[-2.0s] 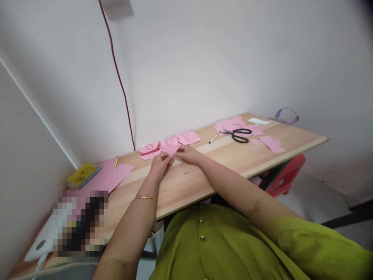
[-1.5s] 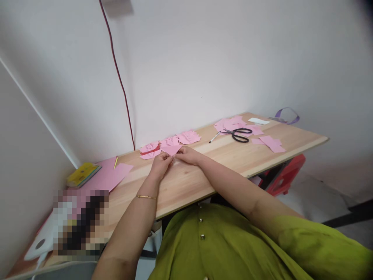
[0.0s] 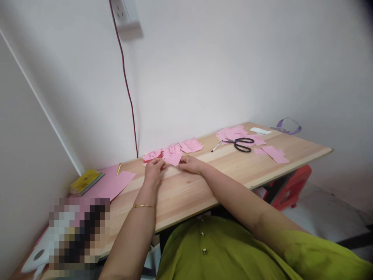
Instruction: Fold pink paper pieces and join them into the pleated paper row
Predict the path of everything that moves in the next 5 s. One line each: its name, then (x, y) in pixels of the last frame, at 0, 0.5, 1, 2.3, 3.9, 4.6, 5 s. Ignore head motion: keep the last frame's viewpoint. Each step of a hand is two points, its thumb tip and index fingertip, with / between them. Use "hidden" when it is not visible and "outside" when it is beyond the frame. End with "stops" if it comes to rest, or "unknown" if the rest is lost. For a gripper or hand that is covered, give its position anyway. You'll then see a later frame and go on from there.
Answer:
left hand: (165, 162)/(164, 163) (166, 160)/(164, 161) (173, 162)/(171, 162) (169, 160)/(168, 161) (170, 165)/(172, 166) (163, 161)/(163, 158) (167, 158)/(165, 160)
right hand: (177, 168)/(171, 164) (177, 164)/(174, 161) (176, 168)/(174, 163) (179, 158)/(179, 159) (177, 160)/(178, 163) (183, 154)/(184, 156) (181, 156)/(180, 158)

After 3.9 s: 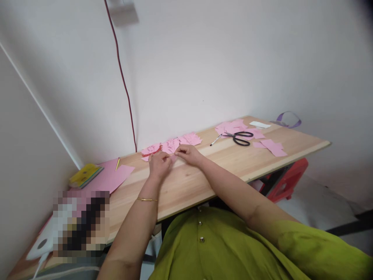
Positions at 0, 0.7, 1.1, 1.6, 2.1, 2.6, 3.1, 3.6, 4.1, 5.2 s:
left hand: (168, 159)/(171, 160) (161, 154)/(161, 152) (166, 152)/(164, 153) (169, 154)/(170, 156) (165, 153)/(164, 156) (160, 152)/(160, 156) (167, 152)/(167, 154) (173, 159)/(169, 161) (173, 158)/(169, 160) (169, 155)/(167, 156)
right hand: (175, 154)/(176, 156) (181, 147)/(182, 149) (179, 150)/(179, 152) (177, 156)/(173, 155) (182, 154)/(180, 155) (184, 147)/(184, 148) (176, 155)/(177, 157) stops

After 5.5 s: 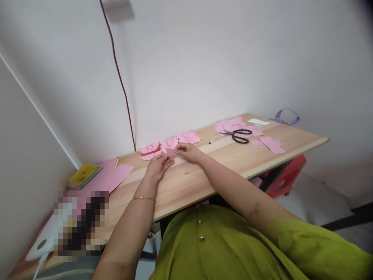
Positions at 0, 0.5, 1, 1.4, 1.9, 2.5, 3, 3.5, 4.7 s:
left hand: (169, 154)/(167, 155) (169, 156)/(169, 155) (171, 159)/(169, 155) (171, 156)/(170, 155) (169, 156)/(168, 154) (158, 148)/(161, 150) (168, 152)/(165, 150) (167, 153)/(165, 152) (168, 154)/(168, 154)
right hand: (176, 153)/(176, 152) (176, 153)/(177, 152) (178, 156)/(174, 153) (175, 159)/(172, 151) (175, 155)/(177, 157) (175, 157)/(180, 157) (172, 160)/(174, 161) (174, 156)/(168, 154) (171, 154)/(173, 155)

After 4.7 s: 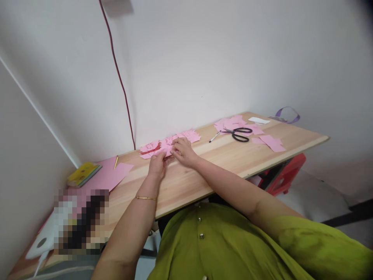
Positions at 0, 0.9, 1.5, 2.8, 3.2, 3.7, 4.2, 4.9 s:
left hand: (168, 152)/(168, 152) (171, 151)/(171, 153) (172, 152)/(172, 153) (177, 155)/(173, 153) (178, 156)/(174, 157) (173, 153)/(172, 155) (168, 148)/(169, 151) (172, 152)/(168, 156)

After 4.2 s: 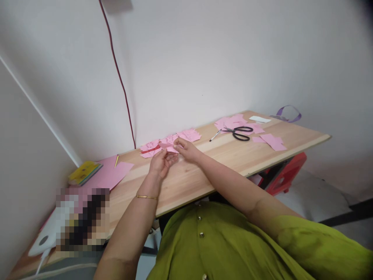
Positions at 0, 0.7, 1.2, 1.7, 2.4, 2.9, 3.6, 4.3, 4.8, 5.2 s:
left hand: (168, 147)/(170, 150) (172, 152)/(168, 156) (168, 150)/(169, 153) (173, 153)/(170, 154) (175, 154)/(172, 155) (174, 154)/(171, 153) (176, 154)/(172, 153) (180, 157)/(177, 156) (180, 160)/(179, 159) (182, 161)/(179, 160)
right hand: (174, 147)/(176, 147) (174, 153)/(178, 155) (176, 156)/(175, 156) unknown

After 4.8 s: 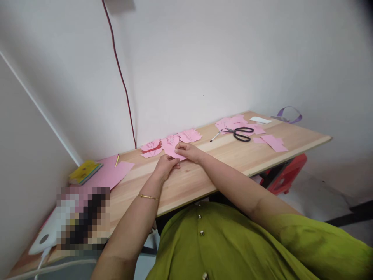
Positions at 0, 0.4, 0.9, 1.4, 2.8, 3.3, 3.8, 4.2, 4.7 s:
small pink paper piece: (174, 152) (173, 153) (174, 155) (177, 161) stops
left hand: (181, 160)/(179, 159) (182, 161)/(180, 160) (178, 156)/(176, 156) (171, 154)/(170, 157) (179, 166)/(179, 170) (179, 166)/(180, 169) (178, 166)/(180, 168) (177, 166)/(181, 166) (173, 169)/(176, 170)
right hand: (175, 152)/(178, 152) (175, 152)/(177, 153) (176, 154)/(177, 155) (182, 160)/(182, 160) (184, 159)/(184, 157) (185, 157)/(186, 155) (185, 159)/(184, 158) stops

